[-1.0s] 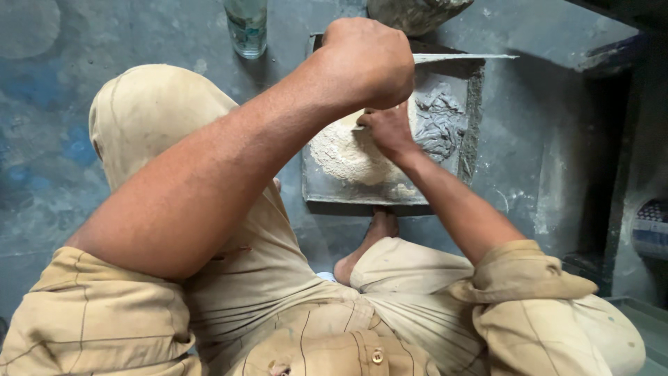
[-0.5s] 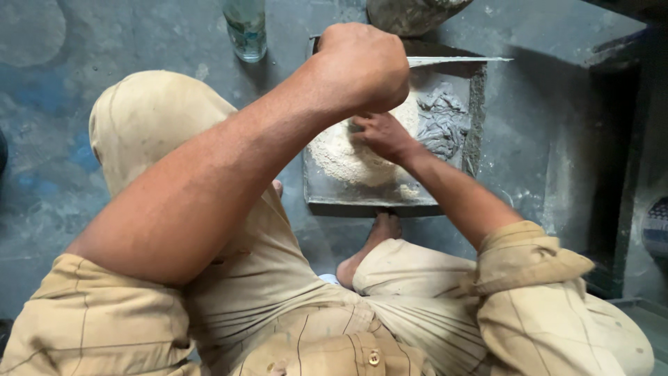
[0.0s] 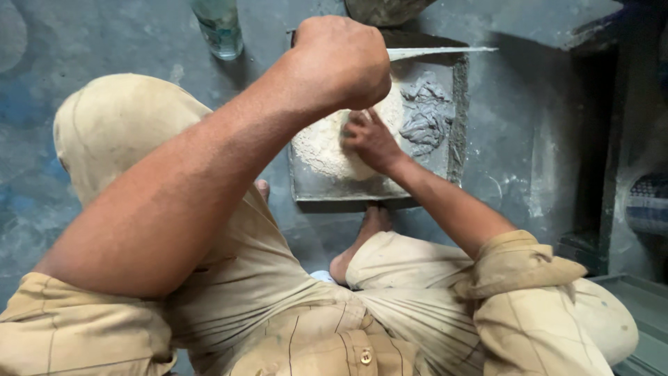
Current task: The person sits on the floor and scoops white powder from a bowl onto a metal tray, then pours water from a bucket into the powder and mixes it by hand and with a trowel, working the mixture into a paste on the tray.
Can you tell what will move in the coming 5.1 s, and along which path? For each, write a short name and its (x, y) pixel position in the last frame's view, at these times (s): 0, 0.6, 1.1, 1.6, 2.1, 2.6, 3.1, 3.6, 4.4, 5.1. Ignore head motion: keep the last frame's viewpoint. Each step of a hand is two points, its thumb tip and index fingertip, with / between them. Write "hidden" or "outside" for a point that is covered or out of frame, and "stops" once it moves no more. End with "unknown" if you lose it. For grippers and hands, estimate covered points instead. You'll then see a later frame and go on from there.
wide metal trowel blade: (428, 51) (409, 60) (434, 42) (435, 44) (434, 48) (433, 49) (430, 48) (432, 53) (433, 50) (435, 46)
small metal scraper: (347, 133) (358, 163) (375, 155) (335, 136) (335, 132) (365, 124) hidden hidden (355, 121) hidden
left hand: (362, 75)/(354, 70) (370, 66)/(370, 71) (371, 65)/(370, 61) (370, 65)/(368, 60) (369, 69)/(364, 64) (372, 78)/(367, 67) (367, 73)/(361, 64) (369, 80)/(361, 69) (370, 77)/(367, 67) (376, 76)/(371, 68)
right hand: (352, 142)/(346, 144) (369, 149)/(368, 148) (379, 134)/(384, 134) (341, 143)/(339, 133) (350, 126)/(341, 120) (364, 114)/(363, 109) (360, 92)/(366, 87) (379, 99)/(379, 101) (356, 114)/(344, 105) (345, 100)/(353, 75)

